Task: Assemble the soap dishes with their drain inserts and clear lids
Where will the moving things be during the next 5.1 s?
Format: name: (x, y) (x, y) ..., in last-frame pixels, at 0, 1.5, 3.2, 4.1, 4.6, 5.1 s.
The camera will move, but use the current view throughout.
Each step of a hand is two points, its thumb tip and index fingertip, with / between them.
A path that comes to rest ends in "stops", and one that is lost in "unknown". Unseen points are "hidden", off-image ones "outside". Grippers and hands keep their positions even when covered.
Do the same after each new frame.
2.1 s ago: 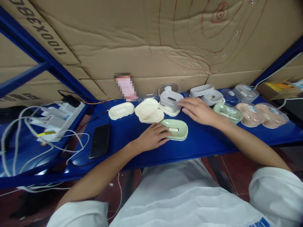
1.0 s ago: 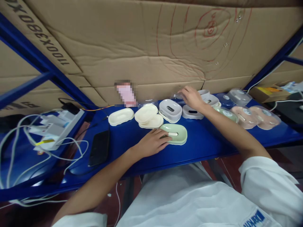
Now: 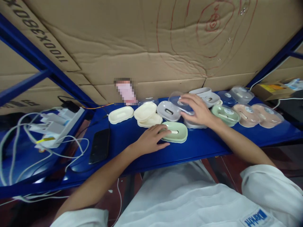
green soap dish with drain insert: (174, 132) (192, 114) (240, 90) stops
clear oval lid: (181, 103) (193, 110) (241, 87) stops
gray slotted drain insert: (210, 99) (210, 99) hidden (173, 135) (167, 132) (164, 134)
cream soap dish base: (151, 120) (151, 120) (151, 120) (160, 127) (166, 140) (163, 144)
left hand: (168, 143)/(170, 134) (166, 139)/(168, 124) (165, 138)/(167, 135) (152, 131)/(155, 125) (159, 140)/(163, 122) (158, 145)/(163, 127)
right hand: (181, 114)/(177, 102) (193, 122)/(188, 106) unknown

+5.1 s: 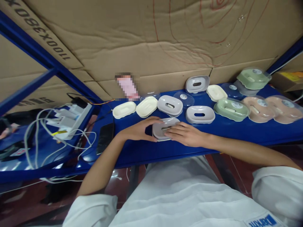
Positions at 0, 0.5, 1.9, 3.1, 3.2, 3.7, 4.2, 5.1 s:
cream soap dish base: (163, 138) (161, 141) (161, 141) (169, 130) stops
clear oval lid: (150, 97) (151, 95) (151, 105) (148, 114) (148, 114) (148, 114) (148, 114) (152, 116)
left hand: (158, 139)/(164, 122) (150, 103)/(150, 94) (158, 112)/(155, 101) (164, 137)/(165, 135) (164, 137)/(163, 135) (165, 138)/(163, 134) (164, 136)/(162, 131) (156, 124)/(154, 114)
right hand: (174, 138)/(163, 134) (171, 143)/(161, 138) (175, 139)/(164, 139) (180, 138)/(170, 134) (180, 138)/(170, 134) (178, 137)/(171, 134) (180, 138)/(170, 134) (179, 134)/(173, 114)

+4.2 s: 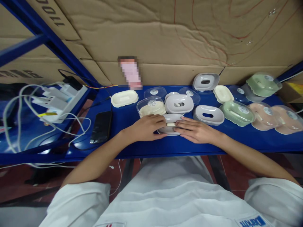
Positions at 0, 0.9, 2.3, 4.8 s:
clear oval lid: (151, 107) (156, 110) (173, 122) hidden
left hand: (165, 132)/(164, 127) (160, 118)/(158, 107) (170, 138)/(178, 117) (168, 129)/(176, 121)
right hand: (182, 136)/(173, 131) (182, 132)/(180, 110) (185, 133)/(181, 117) unknown

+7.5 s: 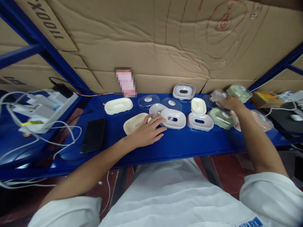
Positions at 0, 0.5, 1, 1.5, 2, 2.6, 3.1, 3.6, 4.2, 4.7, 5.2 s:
cream soap dish base: (136, 124) (136, 124) (136, 124) (136, 124) (136, 124) (136, 124) (147, 124) (150, 128) (156, 131) (161, 137) (162, 132)
gray slotted drain insert: (173, 119) (173, 119) (173, 119) (173, 119) (173, 119) (167, 120) (169, 130) (170, 131) (171, 128) (167, 129) (164, 129)
left hand: (162, 133)/(165, 130) (162, 133)/(165, 130) (162, 133)/(165, 130) (161, 133)/(165, 130) (162, 133)/(165, 130) (161, 131)/(166, 128) (152, 124)/(153, 123) (149, 136)/(158, 126) (150, 140)/(156, 120) (156, 139)/(159, 132) (152, 119)/(150, 121)

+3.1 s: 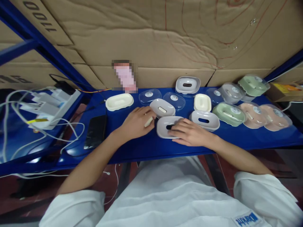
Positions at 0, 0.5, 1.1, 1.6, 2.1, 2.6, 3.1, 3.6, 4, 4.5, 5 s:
cream soap dish base: (147, 121) (150, 126) (156, 129) (162, 135) (162, 130) (162, 130) (162, 130) (162, 130) (162, 130) (164, 126) hidden
gray slotted drain insert: (170, 127) (172, 129) (172, 125) (169, 126) (166, 126) (165, 127) (164, 127) (165, 128) (166, 127) (167, 124) (163, 124)
clear oval lid: (174, 100) (174, 100) (174, 100) (174, 100) (174, 100) (174, 100) (174, 100) (174, 100) (174, 98) (177, 112) (163, 120)
cream soap dish with gray insert: (162, 109) (159, 107) (159, 107) (159, 107) (159, 107) (159, 107) (159, 107) (155, 108) (149, 107) stops
left hand: (153, 121)/(154, 120) (151, 133)/(159, 123) (151, 137)/(157, 117) (158, 136)/(161, 129) (153, 116)/(151, 117) (151, 114)/(152, 115) (146, 109)/(148, 105) (150, 113)/(150, 109) (161, 130)/(162, 122) (162, 132)/(166, 119) (163, 132)/(166, 110)
right hand: (173, 141)/(168, 136) (172, 138)/(168, 133) (172, 135)/(168, 131) (168, 139)/(162, 131) (169, 139)/(160, 132) (168, 141)/(160, 133) (169, 139)/(163, 134) (176, 112)/(171, 107) (171, 106)/(172, 95) (177, 121)/(173, 110) (168, 132)/(160, 117)

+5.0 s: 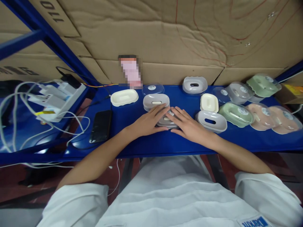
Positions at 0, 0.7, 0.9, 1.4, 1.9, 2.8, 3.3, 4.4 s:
gray slotted drain insert: (167, 121) (166, 119) (166, 120) (165, 119) (168, 120) (171, 117) (237, 93) (247, 89)
clear oval lid: (168, 117) (166, 116) (166, 116) (166, 115) (168, 116) (171, 113) (238, 88) (248, 84)
left hand: (168, 129)/(171, 107) (164, 130)/(169, 108) (164, 130)/(170, 108) (164, 128)/(170, 107) (165, 129)/(170, 108) (166, 127)/(171, 106) (166, 122)/(174, 113) (167, 125)/(170, 122)
right hand: (172, 129)/(165, 114) (173, 126)/(165, 116) (173, 125)/(164, 117) (173, 126)/(164, 115) (173, 127)/(167, 112) (176, 127)/(169, 109) (231, 101)/(246, 84) (239, 89)/(256, 82)

